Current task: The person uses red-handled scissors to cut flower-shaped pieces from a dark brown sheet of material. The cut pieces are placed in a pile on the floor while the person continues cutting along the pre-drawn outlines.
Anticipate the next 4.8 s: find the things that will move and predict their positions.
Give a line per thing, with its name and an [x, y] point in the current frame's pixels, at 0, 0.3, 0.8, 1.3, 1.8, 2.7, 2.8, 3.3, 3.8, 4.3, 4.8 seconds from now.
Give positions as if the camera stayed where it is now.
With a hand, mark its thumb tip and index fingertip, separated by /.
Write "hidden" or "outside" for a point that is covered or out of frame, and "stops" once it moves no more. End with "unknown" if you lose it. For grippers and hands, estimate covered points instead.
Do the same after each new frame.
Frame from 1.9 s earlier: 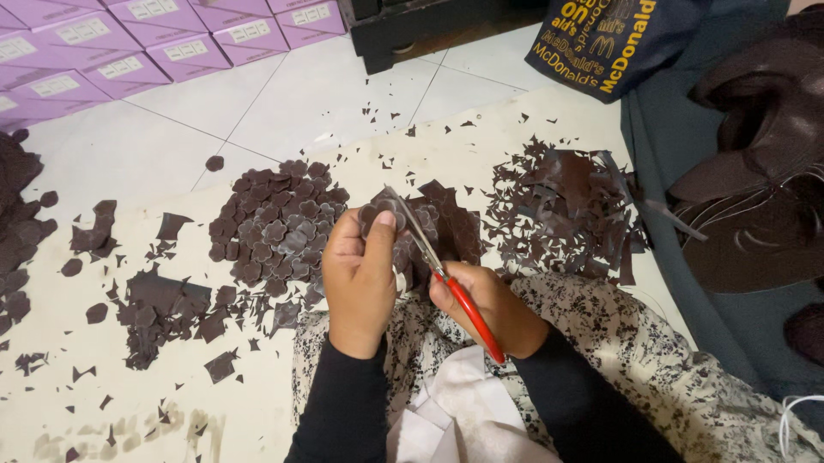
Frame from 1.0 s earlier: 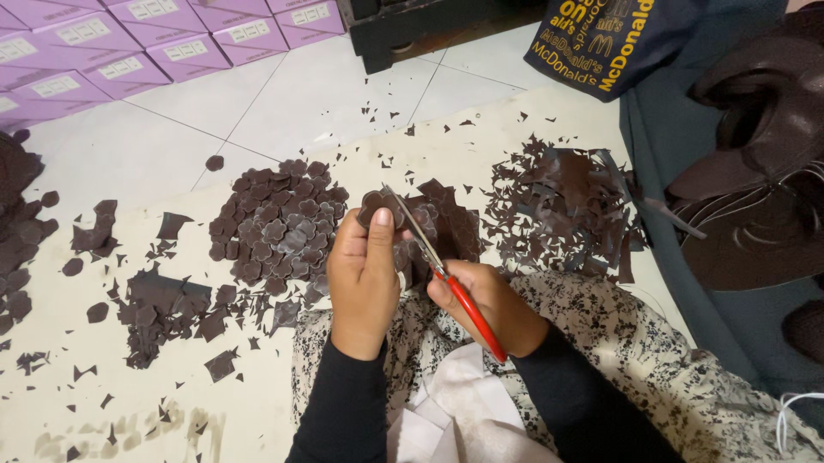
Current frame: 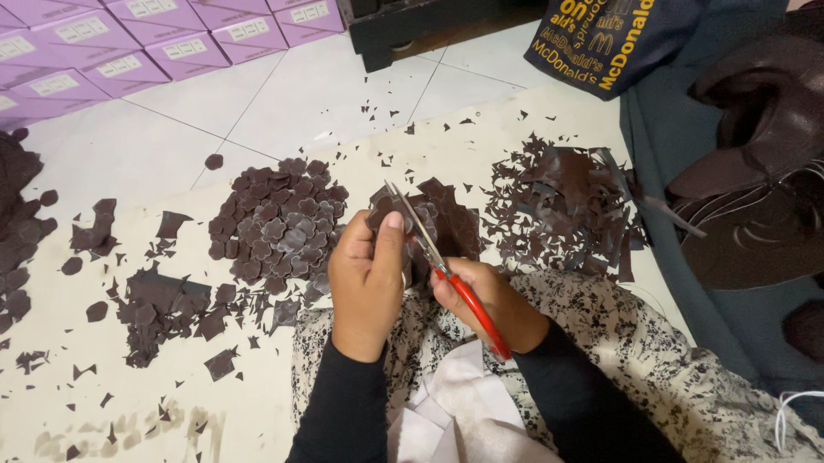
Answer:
red-handled scissors: [447, 273] [447, 271] [450, 265] [453, 263] [529, 235] [508, 238] [503, 237] [485, 244] [486, 238] [486, 241] [485, 249]
left hand: [395, 219]/[407, 225] [396, 222]/[404, 230] [402, 218]/[410, 229] [392, 211]/[400, 209] [421, 248]/[422, 236] [449, 277]/[419, 237] [442, 273]/[421, 241] [429, 249]/[423, 233] [418, 232]/[415, 229] [456, 282]/[444, 260] [461, 287]/[450, 259]
right hand: [435, 284]/[440, 298] [441, 280]/[444, 301] [437, 272]/[439, 292] [438, 272]/[453, 296] [522, 233]/[520, 269] [488, 226]/[497, 261] [483, 228]/[494, 266] [462, 234]/[487, 273] [463, 228]/[484, 265] [465, 235]/[481, 265] [464, 247]/[486, 274]

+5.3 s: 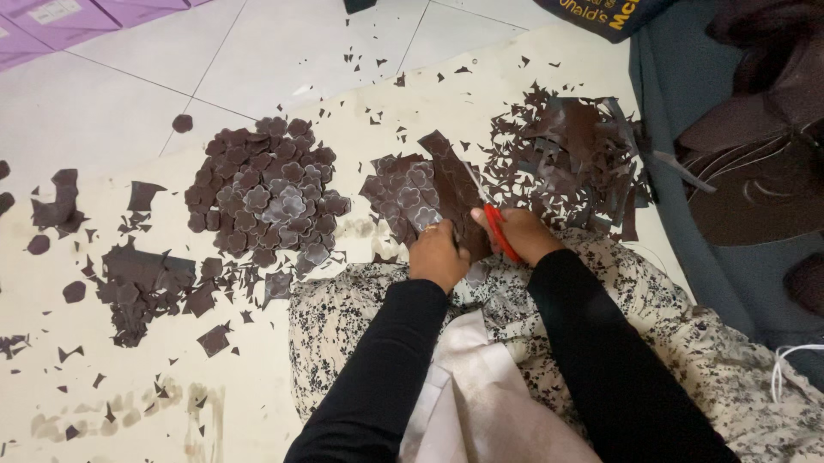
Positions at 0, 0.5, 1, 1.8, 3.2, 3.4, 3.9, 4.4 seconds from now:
red-handled scissors: [489, 212] [490, 209] [506, 189] [515, 200] [465, 213] [472, 209] [436, 213] [458, 201]
jagged brown piece with flower outline: hidden hidden [447, 238] [433, 176] [424, 135] [424, 144] [388, 141] [403, 142]
left hand: [464, 249]/[450, 230] [458, 240]/[467, 231] [465, 225]/[472, 211] [424, 187]/[428, 179] [430, 143]/[428, 139] [438, 153]/[449, 147] [401, 143]/[409, 145] [411, 149]/[407, 140]
right hand: [468, 205]/[487, 239] [466, 202]/[480, 231] [470, 191]/[481, 208] [488, 206]/[499, 203] [439, 239]/[441, 224] [446, 244]/[449, 225] [455, 241]/[428, 217] [458, 223]/[439, 209]

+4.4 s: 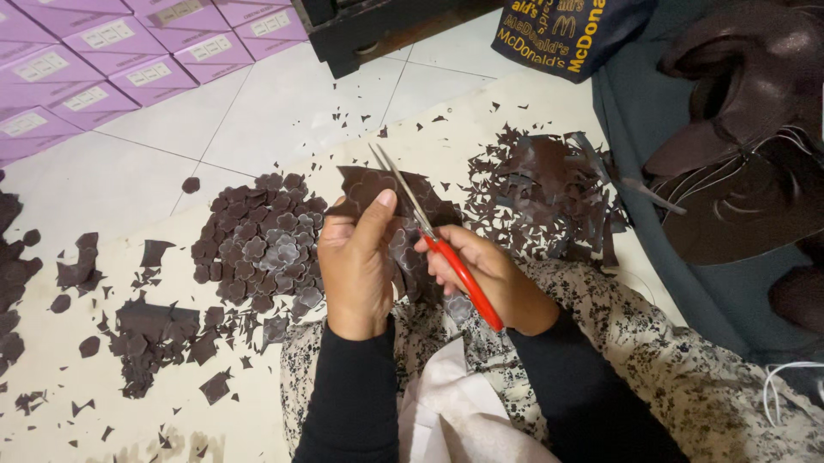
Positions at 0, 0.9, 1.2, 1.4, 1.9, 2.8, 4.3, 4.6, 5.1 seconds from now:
red-handled scissors: [434, 240] [439, 244] [439, 244] [441, 245] [442, 248] stops
jagged brown piece with flower outline: [375, 192] [389, 184] [389, 185] [388, 187] [382, 189] [382, 186] [377, 185] [387, 186] [386, 188]
left hand: [382, 198]/[378, 190] [398, 196]/[398, 196] [397, 200]/[399, 201] [396, 200]/[397, 203] [389, 200]/[389, 192] [392, 201]/[388, 206] [377, 201]/[376, 197] [388, 204]/[388, 202] [383, 203]/[382, 202]
right hand: [434, 261]/[418, 249] [437, 255]/[426, 268] [434, 255]/[426, 271] [436, 252]/[429, 271] [433, 259]/[433, 275] [435, 255]/[433, 272] [435, 264]/[438, 278] stops

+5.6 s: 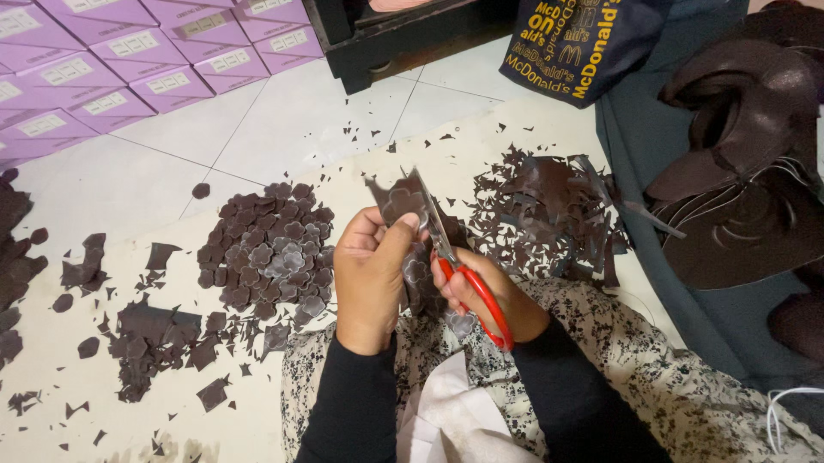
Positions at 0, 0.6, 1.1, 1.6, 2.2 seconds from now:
red-handled scissors: [455, 264] [455, 254] [457, 250] [463, 242] [443, 264]
left hand: [408, 220]/[409, 214] [422, 219]/[422, 211] [407, 215]/[407, 211] [401, 218]/[405, 219] [389, 215]/[392, 224]
right hand: [451, 274]/[438, 285] [450, 262]/[442, 279] [450, 257]/[448, 279] [464, 258]/[443, 263] [438, 283]/[432, 285]

